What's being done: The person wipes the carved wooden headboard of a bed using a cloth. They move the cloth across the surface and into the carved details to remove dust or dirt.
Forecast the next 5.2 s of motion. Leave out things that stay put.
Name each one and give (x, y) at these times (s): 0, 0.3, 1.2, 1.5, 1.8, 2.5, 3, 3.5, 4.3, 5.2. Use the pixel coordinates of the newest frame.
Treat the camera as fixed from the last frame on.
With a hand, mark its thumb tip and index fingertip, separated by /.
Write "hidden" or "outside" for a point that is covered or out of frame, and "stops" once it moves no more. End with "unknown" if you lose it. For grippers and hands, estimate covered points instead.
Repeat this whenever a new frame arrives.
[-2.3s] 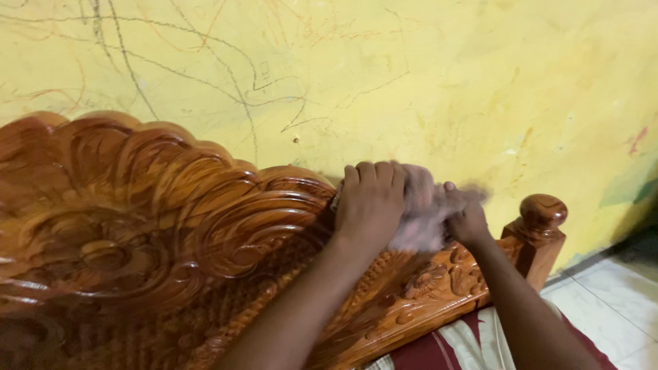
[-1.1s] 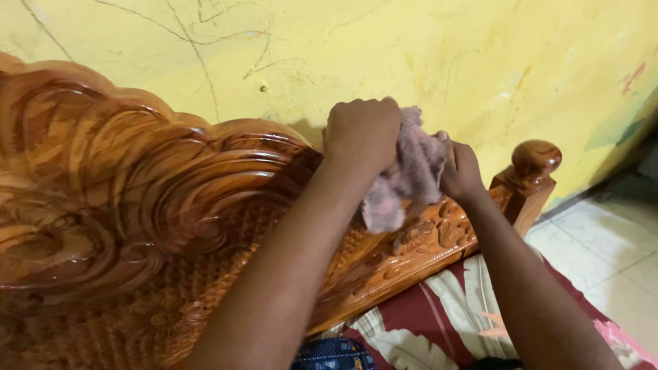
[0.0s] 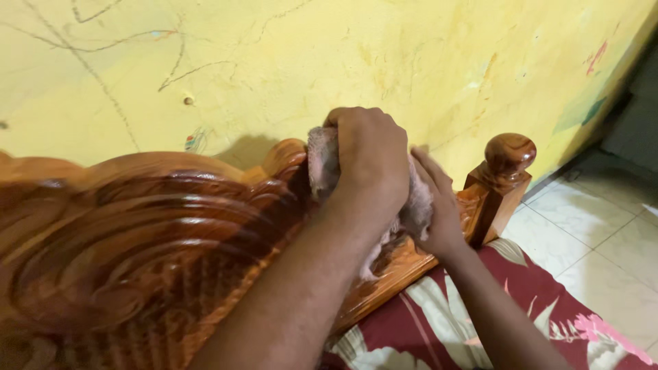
pinkish-grey cleaning cloth: (370, 190) (401, 175) (452, 187) (476, 195) (462, 193) (405, 259) (341, 261) (305, 262) (318, 254) (360, 254)
left hand: (375, 169)/(368, 150) (405, 151)/(393, 156) (481, 187)/(452, 174) (478, 191)/(470, 180) (473, 187)/(467, 171) (390, 278)/(413, 257) (335, 274)/(323, 240) (277, 314)/(252, 294) (260, 327)/(246, 304) (312, 311)/(302, 282)
right hand: (395, 210)/(412, 162) (463, 226)/(473, 206) (529, 209)/(523, 199) (541, 209)/(538, 199) (534, 198)/(530, 186) (397, 356)/(393, 322) (324, 369)/(329, 290) (297, 306)/(301, 240) (272, 284)/(301, 222) (303, 278)/(325, 230)

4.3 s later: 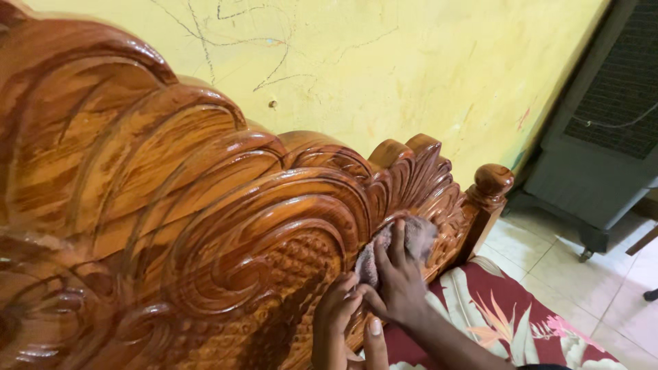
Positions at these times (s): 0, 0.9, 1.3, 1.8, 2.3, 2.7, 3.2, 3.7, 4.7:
pinkish-grey cleaning cloth: (399, 250) (413, 257) (417, 242) (412, 223) (421, 196) (431, 198) (438, 186) (446, 199) (401, 219)
left hand: (369, 313)/(355, 292) (394, 304)/(376, 281) (380, 306)/(368, 286) (376, 307)/(371, 286) (385, 306)/(380, 291) (389, 304)/(384, 285) (382, 298)/(378, 291) (363, 309)/(362, 299) (361, 318)/(363, 302)
right hand: (354, 282)/(379, 223) (362, 284)/(378, 238) (373, 260)/(397, 211) (374, 254)/(397, 200) (386, 230)/(414, 173) (395, 228)/(428, 167) (419, 185)/(465, 139) (434, 183)/(484, 147) (373, 242)/(401, 198)

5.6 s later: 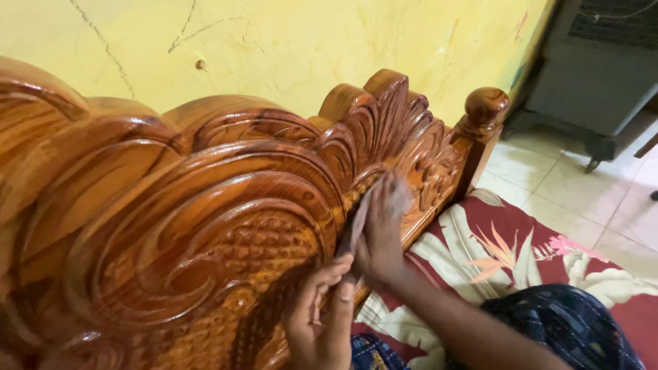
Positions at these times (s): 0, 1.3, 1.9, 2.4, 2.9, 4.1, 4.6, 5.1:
pinkish-grey cleaning cloth: (372, 216) (375, 275) (381, 277) (374, 265) (389, 238) (379, 266) (384, 247) (407, 186)
left hand: (347, 287)/(343, 270) (353, 276)/(344, 256) (339, 284)/(332, 262) (332, 283)/(329, 262) (333, 270)/(333, 259) (321, 266)/(326, 257) stops
right hand: (354, 225)/(380, 183) (336, 294)/(347, 253) (343, 288)/(354, 252) (345, 271)/(370, 228) (353, 244)/(386, 195) (347, 277)/(364, 233) (350, 240)/(381, 196) (375, 210)/(401, 166)

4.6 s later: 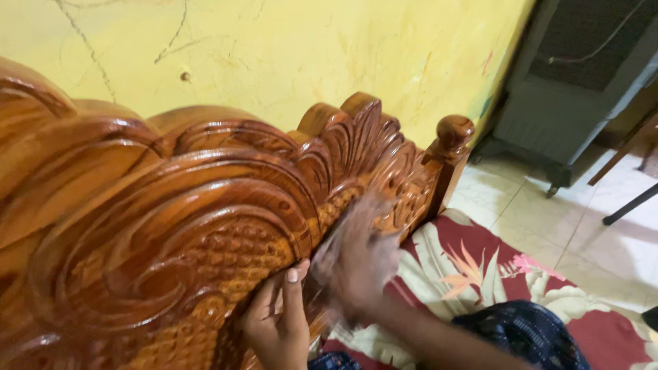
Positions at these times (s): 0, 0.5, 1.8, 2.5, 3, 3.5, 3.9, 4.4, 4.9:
pinkish-grey cleaning cloth: (356, 257) (379, 198) (321, 305) (344, 246) (330, 281) (354, 255) (332, 271) (333, 229) (284, 193)
left hand: (291, 273)/(298, 265) (293, 274)/(298, 267) (286, 285)/(299, 270) (295, 281)/(307, 269) (299, 284)/(305, 271) (297, 284)/(307, 274) (293, 284)/(302, 272) (292, 282)/(303, 274) (278, 289)/(295, 311)
right hand: (323, 250)/(354, 208) (348, 222)/(374, 180) (304, 305)/(311, 259) (352, 228)/(351, 174) (313, 262)/(321, 217) (340, 252)/(343, 208) (321, 267)/(325, 228) (330, 234)/(326, 185) (271, 186)/(282, 127)

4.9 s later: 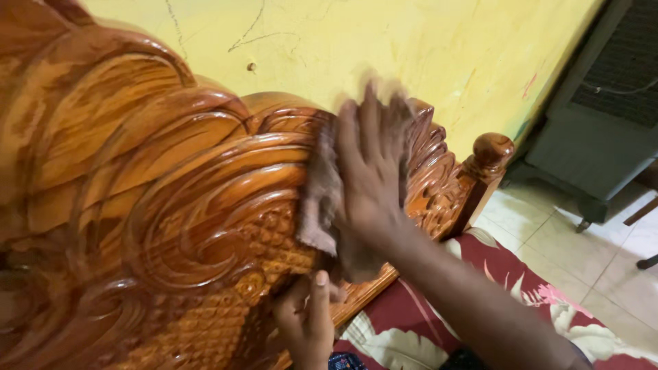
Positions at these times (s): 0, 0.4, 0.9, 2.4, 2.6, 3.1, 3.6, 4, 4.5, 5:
pinkish-grey cleaning cloth: (350, 185) (358, 253) (370, 264) (391, 279) (375, 284) (378, 283) (386, 263) (396, 265) (411, 240) (415, 230)
left hand: (318, 277)/(329, 302) (343, 295)/(350, 308) (404, 291)/(393, 281) (405, 302)/(398, 292) (363, 292)/(363, 286) (373, 270)/(369, 273) (384, 264)/(381, 266) (396, 254)/(390, 255) (407, 239)/(399, 242) (412, 237)/(407, 244)
right hand: (334, 178)/(364, 125) (358, 242)/(377, 207) (375, 205)/(396, 177) (397, 276)/(386, 263) (400, 286)/(388, 265) (433, 233)/(422, 226) (427, 249)/(419, 261) (424, 296)/(420, 300) (429, 294)/(430, 299) (434, 293)/(435, 300)

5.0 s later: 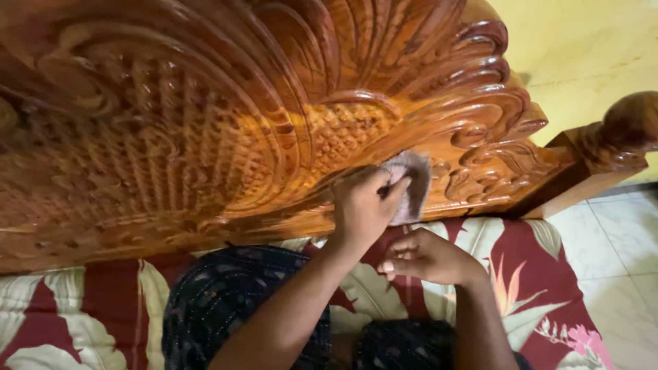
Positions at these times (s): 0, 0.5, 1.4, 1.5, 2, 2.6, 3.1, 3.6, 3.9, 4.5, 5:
pinkish-grey cleaning cloth: (405, 187) (425, 179) (412, 186) (455, 174) (465, 188) (483, 193) (463, 173) (465, 182) (397, 237) (426, 203) (416, 197)
left hand: (396, 193)/(383, 197) (417, 185)/(410, 181) (433, 184)/(428, 181) (457, 164)/(451, 159) (478, 183)/(472, 177) (482, 183)/(477, 175) (457, 164)/(452, 159) (451, 167)/(448, 161) (403, 209)/(407, 207) (422, 193)/(423, 189) (430, 205)/(435, 213)
right hand: (384, 267)/(386, 274) (390, 260)/(385, 263) (410, 256)/(404, 263) (417, 255)/(411, 263) (468, 266)/(448, 275) (505, 278)/(466, 283) (454, 261)/(426, 265) (458, 248)/(428, 251) (465, 236)/(437, 231) (475, 230)/(433, 241) (458, 206)/(423, 219)

